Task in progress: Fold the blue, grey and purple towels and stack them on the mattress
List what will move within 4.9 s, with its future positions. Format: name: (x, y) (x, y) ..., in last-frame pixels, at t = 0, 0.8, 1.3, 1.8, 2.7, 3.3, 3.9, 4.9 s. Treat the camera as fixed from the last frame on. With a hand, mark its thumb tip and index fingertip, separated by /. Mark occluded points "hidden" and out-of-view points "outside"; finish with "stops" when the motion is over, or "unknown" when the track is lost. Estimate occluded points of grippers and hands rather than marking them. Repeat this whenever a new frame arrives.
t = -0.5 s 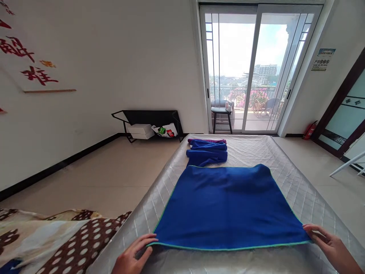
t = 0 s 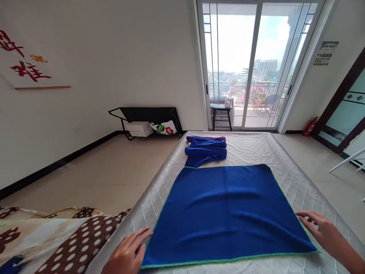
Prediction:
blue towel with green trim: (228, 212) (225, 203) (230, 200) (229, 197) (227, 203) stops
right hand: (295, 215)/(292, 216) (262, 171)/(261, 166) stops

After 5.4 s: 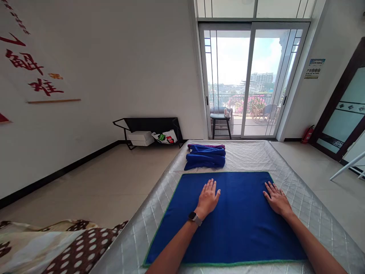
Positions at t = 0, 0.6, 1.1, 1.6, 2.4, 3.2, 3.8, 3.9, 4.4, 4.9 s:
blue towel with green trim: (227, 213) (228, 214) (226, 214) (226, 214) (228, 214) (226, 212) (224, 212) (224, 212) (226, 208) (225, 204)
left hand: (217, 190)/(214, 181) (186, 214)/(184, 201) (188, 217)/(184, 203) (271, 234)/(267, 210) (169, 237)/(169, 221) (188, 190)/(183, 182) (188, 189)/(184, 181) (190, 187)/(186, 179) (198, 178)/(194, 172) (221, 185)/(218, 178)
right hand: (264, 192)/(264, 183) (264, 192)/(264, 182) (269, 224)/(269, 207) (269, 228)/(268, 210) (267, 213)/(268, 200) (262, 197)/(264, 187) (259, 178)/(261, 171) stops

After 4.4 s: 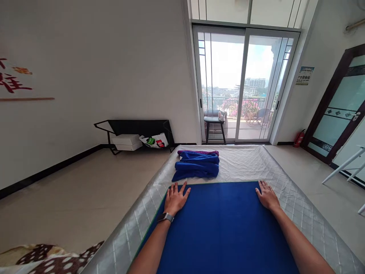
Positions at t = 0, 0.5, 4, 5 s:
blue towel with green trim: (220, 226) (219, 220) (181, 248) (229, 246)
left hand: (188, 190)/(184, 183) (214, 200)/(211, 190) outside (166, 195)/(164, 198)
right hand: (256, 188)/(258, 181) (256, 188)/(258, 181) (192, 173)/(186, 173) (302, 196)/(289, 186)

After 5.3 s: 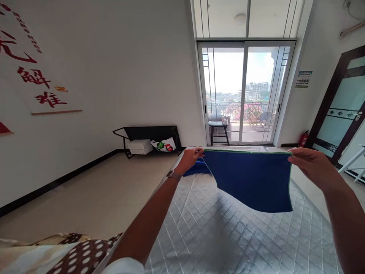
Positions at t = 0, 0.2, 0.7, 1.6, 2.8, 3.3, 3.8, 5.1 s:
blue towel with green trim: (252, 178) (239, 176) (213, 216) (210, 220) (215, 217) (215, 217) (216, 217) (215, 220)
left hand: (205, 151)/(204, 153) (198, 156)/(199, 159) (189, 184)/(189, 182) (193, 181)/(195, 181) (212, 186)/(210, 179) (212, 183)/(210, 178) (213, 185)/(209, 179) (216, 199)/(211, 190)
right hand: (287, 158)/(282, 155) (249, 190)/(243, 183) (209, 236)/(205, 232) (235, 181)/(234, 182) (226, 183)/(229, 176) (226, 183)/(229, 176) (226, 183)/(229, 176) (225, 188)/(229, 180)

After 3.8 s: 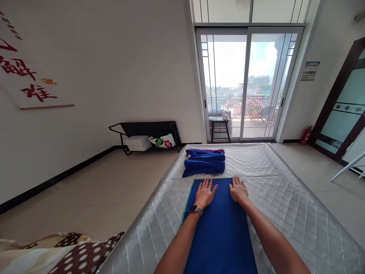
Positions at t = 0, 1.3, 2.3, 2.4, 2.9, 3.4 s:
left hand: (216, 186)/(211, 179) (219, 202)/(214, 191) (226, 211)/(223, 197) (232, 215)/(229, 200) (196, 226)/(191, 209) (210, 225)/(206, 209)
right hand: (229, 184)/(233, 176) (229, 189)/(232, 181) (230, 204)/(233, 193) (230, 205)/(233, 193) (230, 204)/(233, 193) (232, 228)/(236, 211)

